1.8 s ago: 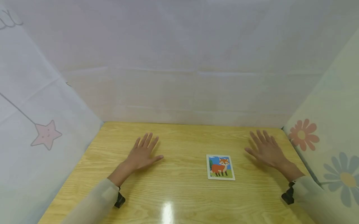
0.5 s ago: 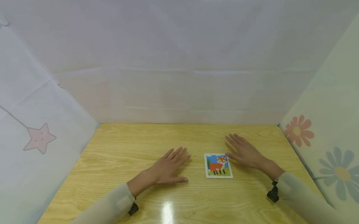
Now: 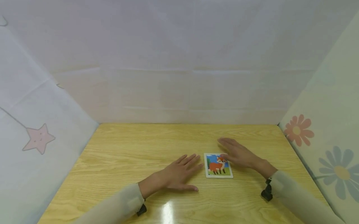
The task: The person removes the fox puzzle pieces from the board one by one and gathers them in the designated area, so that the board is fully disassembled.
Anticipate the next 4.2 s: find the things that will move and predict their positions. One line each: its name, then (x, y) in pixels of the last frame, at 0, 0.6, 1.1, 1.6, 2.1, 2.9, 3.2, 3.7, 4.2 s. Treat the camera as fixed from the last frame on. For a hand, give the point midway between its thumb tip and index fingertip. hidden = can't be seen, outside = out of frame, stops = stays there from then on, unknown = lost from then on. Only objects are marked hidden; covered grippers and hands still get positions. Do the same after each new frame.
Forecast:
left hand: (196, 176) (203, 183) unknown
right hand: (215, 148) (208, 149) (206, 150) (204, 154) (204, 157) stops

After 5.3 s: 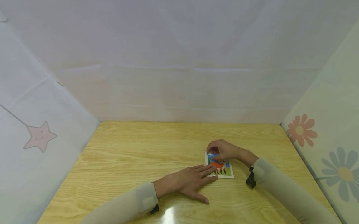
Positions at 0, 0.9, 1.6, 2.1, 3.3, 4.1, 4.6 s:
blue and green corner puzzle piece: (211, 157) (211, 157) (212, 156) (216, 154) (235, 151) stops
right hand: (205, 157) (205, 157) (206, 155) (211, 153) (229, 149) (232, 150) (232, 150)

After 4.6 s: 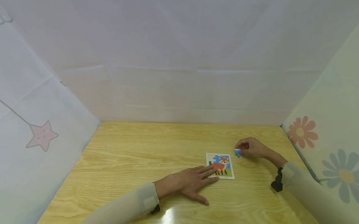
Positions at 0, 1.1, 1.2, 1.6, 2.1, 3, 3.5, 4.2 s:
right hand: (233, 151) (230, 149) (228, 148) (222, 149) (215, 154) (211, 158) stops

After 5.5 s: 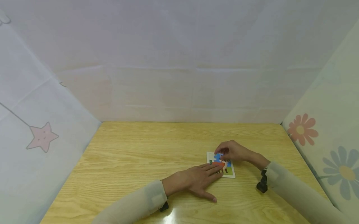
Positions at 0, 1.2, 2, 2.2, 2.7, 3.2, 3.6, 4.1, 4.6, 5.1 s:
blue sky edge puzzle piece: (219, 156) (223, 152) (234, 152) (237, 151) (243, 151) stops
right hand: (213, 157) (218, 151) (229, 151) (232, 150) (239, 150) (242, 149) (241, 150) (241, 150) (242, 150) (236, 147)

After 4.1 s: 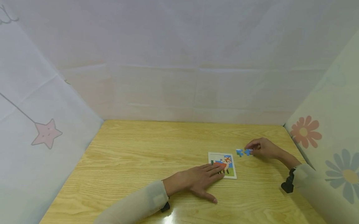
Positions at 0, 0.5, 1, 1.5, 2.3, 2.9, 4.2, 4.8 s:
right hand: (243, 151) (243, 151) (238, 148) (228, 152) (222, 158) (221, 160) (221, 161) (221, 158)

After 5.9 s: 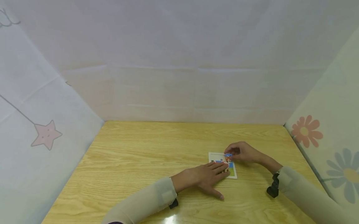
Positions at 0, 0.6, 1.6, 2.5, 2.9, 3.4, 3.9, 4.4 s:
fox head corner puzzle piece: (229, 157) (233, 154) (246, 151) (257, 152) stops
right hand: (222, 156) (226, 152) (240, 149) (252, 149) (254, 151) (254, 152) (254, 152) (251, 147)

